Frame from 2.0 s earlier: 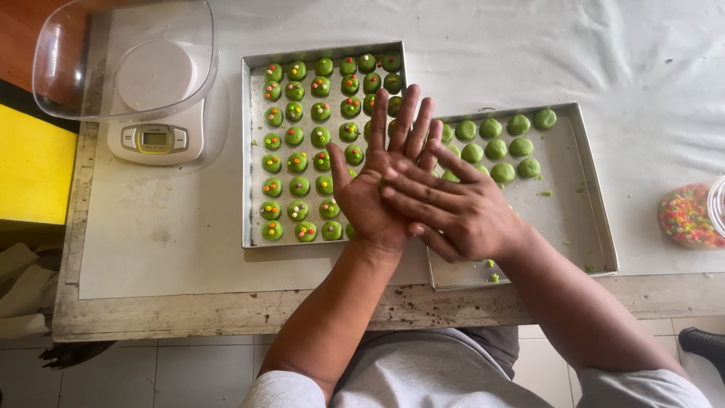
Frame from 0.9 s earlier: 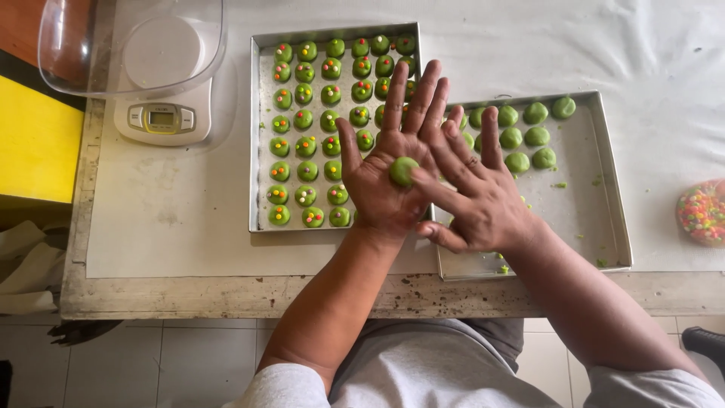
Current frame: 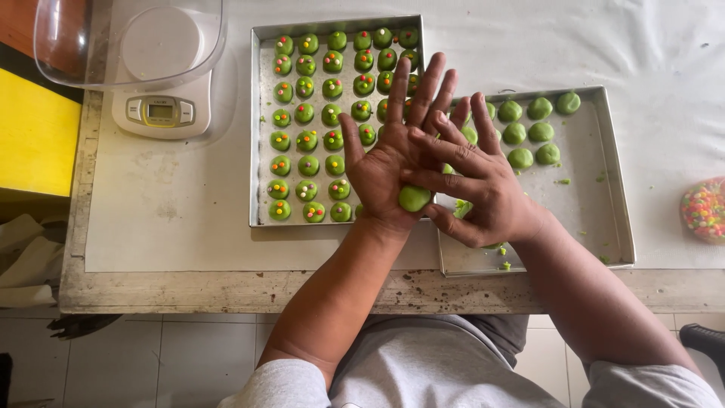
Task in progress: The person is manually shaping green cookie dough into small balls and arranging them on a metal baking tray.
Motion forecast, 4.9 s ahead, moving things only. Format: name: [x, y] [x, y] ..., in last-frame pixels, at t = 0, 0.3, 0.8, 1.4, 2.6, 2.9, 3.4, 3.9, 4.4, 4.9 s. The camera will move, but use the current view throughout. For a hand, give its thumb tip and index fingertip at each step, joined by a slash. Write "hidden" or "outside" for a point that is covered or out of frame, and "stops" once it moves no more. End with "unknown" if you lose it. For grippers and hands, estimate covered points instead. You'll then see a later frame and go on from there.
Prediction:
green dough ball: [415, 197] [419, 178] [420, 175] [409, 183] [422, 190] [528, 120] [577, 124] [575, 125] stops
left hand: [341, 109]/[406, 56] [346, 109]/[416, 58] [344, 108]/[414, 60] [328, 104]/[421, 52] [330, 106]/[418, 55] [312, 107]/[385, 56] [327, 111]/[403, 60] [325, 113]/[403, 66] stops
right hand: [427, 206]/[406, 178] [413, 201]/[426, 162] [415, 209]/[427, 137] [429, 223]/[410, 166] [421, 196]/[426, 176] [531, 134]/[544, 113] [586, 124]/[588, 109] [561, 134]/[583, 109] [566, 152]/[564, 137] [505, 249]/[503, 196]

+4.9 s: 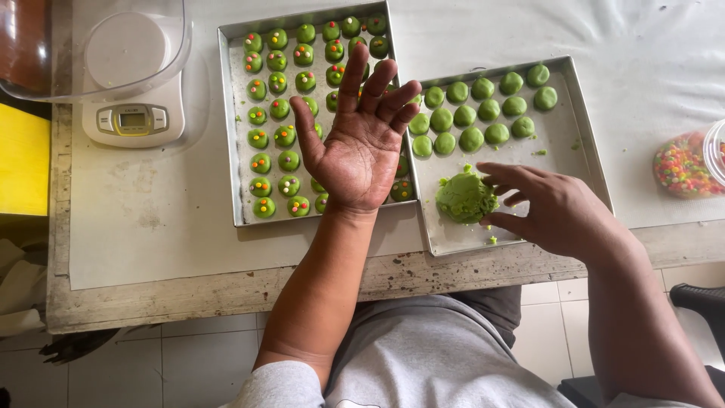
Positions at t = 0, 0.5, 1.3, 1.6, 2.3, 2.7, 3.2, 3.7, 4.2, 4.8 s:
green dough ball: hidden [502, 193] [528, 219] [521, 183] [482, 200] [497, 187] [492, 190] [499, 194] [529, 204] [523, 176]
left hand: [292, 104]/[363, 51] [294, 103]/[365, 51] [293, 105]/[363, 55] [294, 109]/[367, 58] [289, 109]/[363, 58] [288, 110]/[361, 60] [292, 108]/[364, 64] [290, 108]/[359, 64] [316, 104]/[385, 72] [352, 103]/[411, 80]
right hand: [487, 222]/[480, 170] [508, 198]/[501, 191] [517, 227]/[512, 223] [515, 185]/[510, 175] [482, 214]/[474, 190] [502, 191]/[494, 182] [502, 194]/[485, 181] [505, 194]/[497, 187] [530, 208]/[518, 199] [519, 186]/[514, 173]

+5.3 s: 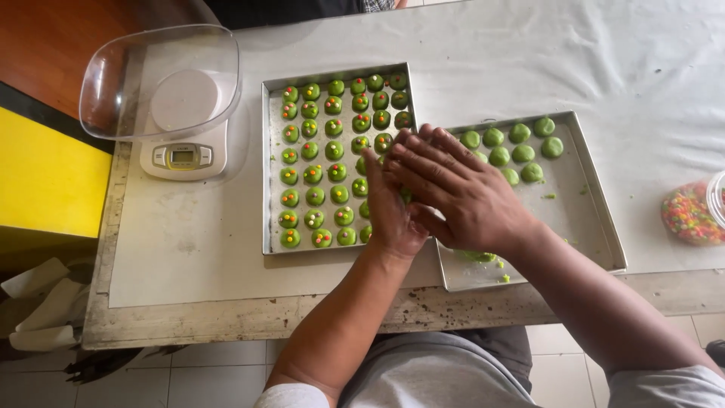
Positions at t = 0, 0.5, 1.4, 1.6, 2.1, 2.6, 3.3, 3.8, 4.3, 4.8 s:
left hand: [363, 150]/[410, 130] [357, 156]/[411, 119] [342, 156]/[391, 111] [367, 156]/[420, 115] [358, 155]/[415, 114] [309, 165]/[352, 105] [329, 158]/[375, 108] [331, 158]/[383, 106] [340, 157]/[396, 109] [350, 159]/[407, 116]
right hand: [404, 204]/[385, 166] [412, 213]/[388, 170] [422, 210]/[395, 169] [413, 228]/[383, 182] [430, 207]/[401, 172] [428, 225]/[399, 193] [420, 224]/[400, 185] [438, 211]/[404, 175] [418, 249]/[384, 212] [419, 230]/[388, 192]

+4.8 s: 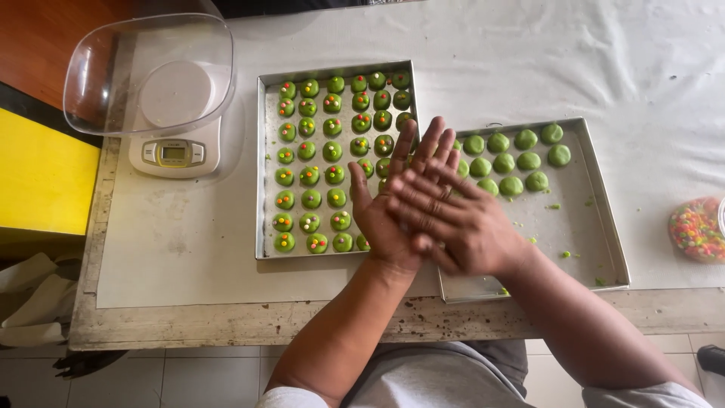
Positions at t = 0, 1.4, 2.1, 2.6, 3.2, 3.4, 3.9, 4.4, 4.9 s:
green dough ball: hidden hidden [393, 209] [392, 207] [390, 206] [401, 189] [399, 192] [396, 196] [394, 200]
left hand: [348, 165]/[409, 122] [353, 160]/[414, 118] [343, 162]/[382, 121] [377, 164]/[432, 131] [331, 161]/[378, 115] [336, 159]/[390, 113] [323, 161]/[373, 109] stops
right hand: [418, 246]/[386, 205] [416, 268]/[381, 228] [431, 284]/[393, 244] [414, 245]/[388, 211] [419, 267]/[387, 238] [428, 224]/[401, 192] [418, 249]/[389, 213] [422, 248]/[395, 199] [416, 235]/[395, 191]

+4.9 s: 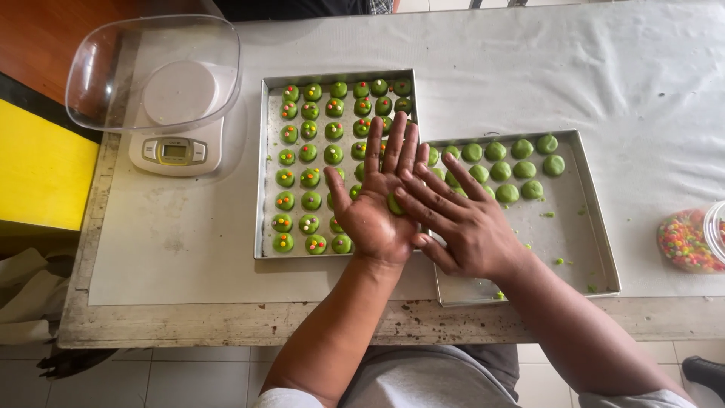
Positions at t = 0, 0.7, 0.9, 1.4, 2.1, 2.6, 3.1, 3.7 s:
green dough ball: [395, 203] [392, 225] [391, 225] [394, 223] [473, 178] [466, 178] [452, 173] [456, 172]
left hand: [327, 167]/[378, 118] [324, 162]/[375, 113] [323, 163]/[374, 113] [325, 157]/[381, 112] [433, 165]/[454, 147] [450, 174]/[458, 164] [438, 167]/[441, 153] [451, 177]/[442, 154]
right hand: [416, 238]/[397, 194] [419, 267]/[396, 225] [415, 268]/[391, 224] [419, 251]/[397, 208] [460, 189]/[478, 163] [448, 184]/[466, 161] [444, 182]/[462, 160] [452, 179]/[469, 159]

